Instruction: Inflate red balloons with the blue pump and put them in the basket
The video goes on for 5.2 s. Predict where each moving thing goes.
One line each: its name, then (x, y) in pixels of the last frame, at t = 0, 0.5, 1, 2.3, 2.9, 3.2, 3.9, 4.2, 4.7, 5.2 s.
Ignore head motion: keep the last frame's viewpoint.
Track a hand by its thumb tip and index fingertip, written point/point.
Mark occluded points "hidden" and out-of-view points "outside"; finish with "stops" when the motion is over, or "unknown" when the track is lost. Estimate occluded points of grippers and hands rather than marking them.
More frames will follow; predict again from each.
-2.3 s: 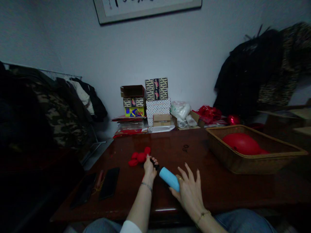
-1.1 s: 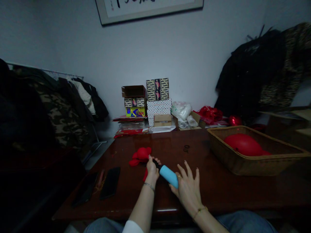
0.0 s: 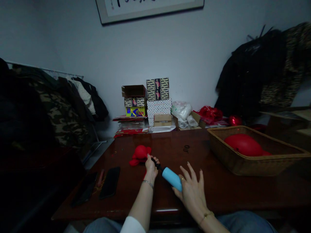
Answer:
blue hand pump: (170, 177) (169, 178) (179, 185) (178, 185) (167, 174) (164, 173) (175, 183) (172, 181) (165, 174) (174, 182)
right hand: (176, 185)/(178, 177) (175, 187)/(177, 177) (187, 198)/(188, 186) (186, 199)/(187, 186) (171, 182)/(174, 174) (168, 181)/(172, 173) (184, 197)/(185, 185) (179, 192)/(181, 181) (169, 182)/(172, 174) (183, 195)/(184, 183)

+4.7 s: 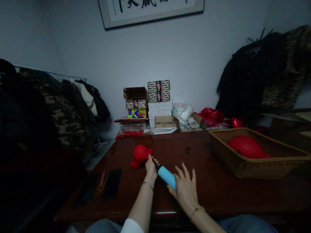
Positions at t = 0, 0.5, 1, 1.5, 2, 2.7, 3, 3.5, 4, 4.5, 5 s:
blue hand pump: (166, 175) (175, 184) (178, 186) (168, 176) (177, 187) (168, 176) (166, 177) (175, 186) (168, 178) (167, 179) (175, 187)
left hand: (149, 153)/(153, 158) (148, 152)/(150, 157) (146, 151)/(149, 156) (150, 154)/(153, 159) (146, 154)/(150, 158) (149, 154)/(152, 158) (147, 153)/(151, 158) (143, 151)/(146, 155) (149, 154)/(152, 158) (148, 154)/(150, 158) (144, 153)/(147, 158)
right hand: (170, 184)/(173, 176) (184, 197)/(185, 185) (187, 199)/(188, 187) (171, 185)/(174, 177) (185, 201)/(186, 188) (173, 185)/(175, 176) (170, 187)/(173, 177) (182, 200)/(185, 188) (173, 187)/(176, 179) (173, 190)/(175, 180) (183, 201)/(185, 189)

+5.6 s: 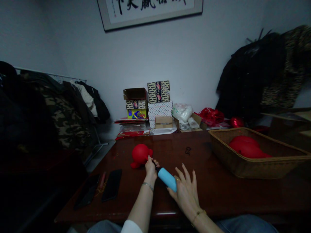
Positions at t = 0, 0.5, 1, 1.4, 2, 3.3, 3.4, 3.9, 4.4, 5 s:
blue hand pump: (166, 177) (176, 188) (171, 182) (165, 177) (174, 187) (175, 190) (176, 190) (166, 179) (168, 183) (173, 187)
red balloon: (140, 154) (135, 154) (139, 152) (140, 154) (132, 152) (133, 155) (134, 155) (138, 153) (135, 154) (135, 152)
left hand: (150, 155)/(152, 160) (144, 153)/(147, 157) (147, 153)/(150, 158) (149, 154)/(152, 159) (142, 151)/(145, 155) (142, 153)/(145, 158) (143, 153)/(145, 158) (148, 153)/(151, 158) (144, 153)/(147, 158) (145, 153)/(148, 157)
right hand: (170, 186)/(173, 177) (184, 202)/(185, 189) (177, 193)/(179, 184) (170, 186)/(172, 177) (183, 202)/(183, 188) (184, 205)/(184, 191) (184, 205)/(185, 192) (171, 188)/(173, 180) (175, 196)/(176, 185) (181, 200)/(181, 189)

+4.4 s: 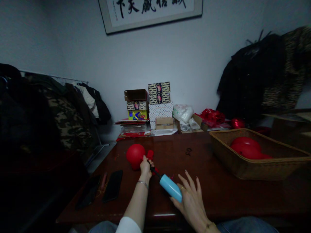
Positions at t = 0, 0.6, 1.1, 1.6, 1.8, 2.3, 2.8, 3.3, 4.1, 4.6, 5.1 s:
blue hand pump: (168, 184) (173, 188) (165, 180) (172, 189) (175, 192) (167, 182) (167, 183) (175, 192) (165, 183) (174, 194) (166, 183)
right hand: (174, 197)/(176, 186) (181, 201)/(181, 190) (169, 189)/(171, 181) (180, 204)/(181, 192) (184, 208)/(185, 195) (173, 192)/(174, 183) (173, 195)/(175, 185) (183, 206)/(183, 194) (169, 193)/(172, 183) (182, 210)/(183, 197) (170, 193)/(173, 185)

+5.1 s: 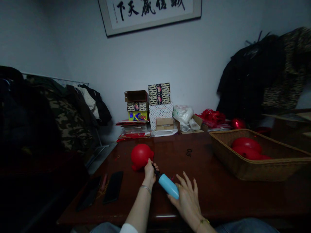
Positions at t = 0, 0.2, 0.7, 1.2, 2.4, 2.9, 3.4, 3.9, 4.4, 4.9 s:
blue hand pump: (167, 184) (165, 183) (173, 191) (171, 188) (176, 192) (165, 180) (175, 191) (177, 192) (165, 179) (173, 187)
red balloon: (141, 155) (140, 156) (133, 155) (138, 155) (135, 154) (141, 155) (137, 152) (135, 154) (141, 154) (136, 150)
left hand: (150, 158)/(152, 163) (150, 157)/(153, 163) (144, 153)/(146, 159) (148, 156)/(150, 162) (143, 154)/(145, 158) (149, 157)/(152, 162) (145, 154)/(147, 158) (143, 154)/(146, 158) (149, 156)/(152, 161) (144, 152)/(147, 156)
right hand: (171, 195)/(174, 186) (168, 192)/(172, 182) (181, 207)/(182, 193) (177, 201)/(179, 191) (185, 206)/(185, 195) (169, 188)/(171, 181) (182, 205)/(183, 192) (185, 207)/(186, 195) (169, 188)/(172, 179) (180, 200)/(181, 188)

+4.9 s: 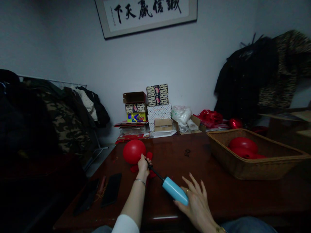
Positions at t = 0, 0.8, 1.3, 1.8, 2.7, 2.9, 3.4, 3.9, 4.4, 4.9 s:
blue hand pump: (172, 188) (166, 180) (169, 185) (174, 190) (169, 186) (175, 192) (171, 186) (165, 180) (177, 194) (168, 183)
left hand: (143, 153)/(145, 158) (149, 155)/(151, 160) (146, 155)/(148, 159) (143, 154)/(146, 158) (146, 155)/(148, 160) (143, 154)/(145, 159) (145, 155)/(148, 160) (147, 156)/(150, 161) (143, 153)/(146, 158) (148, 155)/(151, 161)
right hand: (178, 201)/(179, 189) (170, 189)/(173, 181) (176, 197)/(177, 186) (182, 203)/(183, 192) (175, 199)/(177, 188) (183, 206)/(184, 194) (177, 198)/(178, 187) (170, 190)/(172, 181) (186, 211)/(187, 197) (173, 193)/(175, 183)

